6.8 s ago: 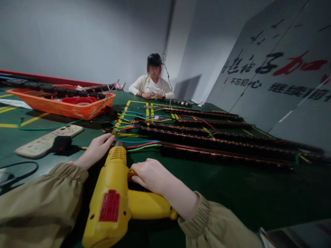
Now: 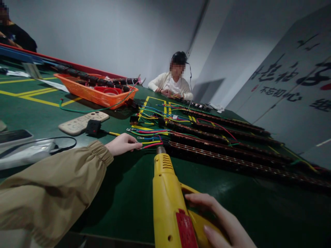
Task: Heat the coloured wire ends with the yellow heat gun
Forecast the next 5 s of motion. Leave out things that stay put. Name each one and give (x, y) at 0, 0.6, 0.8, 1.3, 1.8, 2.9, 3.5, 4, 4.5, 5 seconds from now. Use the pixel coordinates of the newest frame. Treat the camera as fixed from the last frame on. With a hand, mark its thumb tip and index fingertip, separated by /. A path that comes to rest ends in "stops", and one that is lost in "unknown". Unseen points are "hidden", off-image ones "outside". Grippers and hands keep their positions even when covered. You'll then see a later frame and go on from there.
yellow heat gun: hidden (170, 203) (174, 202) (171, 203) (151, 205) (178, 198) (160, 204) (157, 203) (174, 195) (175, 195)
long black strip with coloured wires: (235, 165) (233, 163) (232, 162) (236, 163) (238, 162) (239, 162) (238, 162) (234, 161) (231, 159) (234, 160)

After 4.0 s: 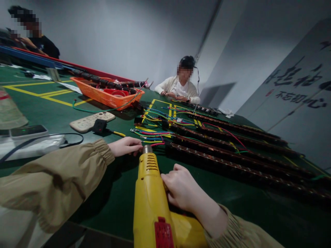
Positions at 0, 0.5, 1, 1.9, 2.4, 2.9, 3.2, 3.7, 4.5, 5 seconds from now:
yellow heat gun: (153, 205) (171, 199) (173, 199) (157, 201) (172, 198) (170, 201) (156, 203) (156, 200) (172, 198) (158, 201)
long black strip with coloured wires: (236, 168) (233, 166) (237, 167) (234, 167) (230, 165) (233, 166) stops
left hand: (144, 147)/(141, 152) (144, 147)/(140, 152) (145, 144)/(141, 153) (145, 144)/(139, 152) (145, 143)/(139, 152) (144, 144)/(139, 151) (144, 144)/(139, 151) (143, 144)/(139, 150) (132, 149)/(138, 149) (134, 146)/(139, 149)
right hand: (166, 189)/(164, 186) (180, 181)/(178, 183) (182, 182)/(179, 183) (170, 186)/(167, 183) (184, 182)/(181, 183) (179, 184)/(177, 185) (169, 188)/(167, 185) (170, 187)/(168, 184) (184, 182)/(181, 183) (171, 186)/(169, 183)

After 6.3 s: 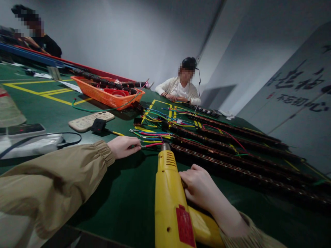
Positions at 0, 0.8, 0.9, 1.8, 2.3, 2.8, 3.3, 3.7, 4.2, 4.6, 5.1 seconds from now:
yellow heat gun: (172, 200) (150, 203) (152, 202) (168, 201) (149, 207) (152, 202) (166, 196) (161, 202) (150, 205) (157, 199) (170, 197)
right hand: (186, 186)/(182, 186) (168, 190)/(166, 186) (169, 188)/(167, 185) (180, 187)/(177, 186) (167, 193)/(164, 189) (170, 189)/(167, 186) (182, 182)/(179, 183) (174, 189)/(172, 188) (167, 197)/(166, 192) (173, 189)/(171, 187) (186, 186)/(181, 187)

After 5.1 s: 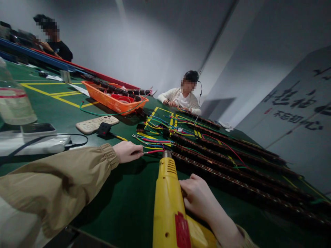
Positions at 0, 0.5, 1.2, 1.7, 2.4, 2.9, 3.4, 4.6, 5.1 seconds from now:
yellow heat gun: (170, 205) (161, 205) (146, 201) (147, 197) (149, 204) (150, 202) (150, 203) (160, 201) (167, 202)
long black strip with coloured wires: (237, 181) (244, 185) (244, 186) (242, 186) (270, 203) (272, 204) (279, 212) (259, 199) (253, 197)
left hand: (143, 154)/(139, 155) (144, 154)/(143, 153) (141, 151)/(143, 151) (144, 150)/(145, 150) (144, 151)/(145, 151) (142, 152)/(144, 150) (146, 149)/(143, 154) (148, 148)/(140, 154) (146, 147)/(140, 155)
right hand: (186, 195)/(181, 195) (176, 195)/(172, 195) (165, 196)/(162, 192) (166, 196)/(163, 192) (163, 196)/(163, 188) (159, 196)/(163, 186) (158, 197)/(164, 186) (172, 193)/(172, 189) (178, 192)/(178, 189)

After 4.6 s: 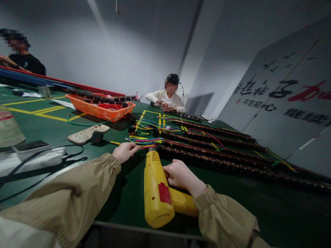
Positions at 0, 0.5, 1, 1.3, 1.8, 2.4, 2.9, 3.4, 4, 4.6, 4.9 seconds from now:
yellow heat gun: (158, 187) (163, 186) (163, 186) (153, 191) (148, 192) (162, 185) (154, 193) (149, 191) (160, 184) (150, 191) (148, 192)
long black strip with coloured wires: (227, 165) (223, 165) (222, 163) (222, 162) (221, 162) (219, 162) (225, 162) stops
right hand: (166, 178)/(166, 176) (171, 176)/(170, 174) (169, 176)/(169, 175) (162, 179)/(161, 177) (159, 180)/(158, 177) (171, 175)/(169, 177) (163, 180)/(162, 178) (160, 180)/(160, 177) (170, 174)/(170, 173) (162, 178)/(160, 176) (160, 179)/(158, 176)

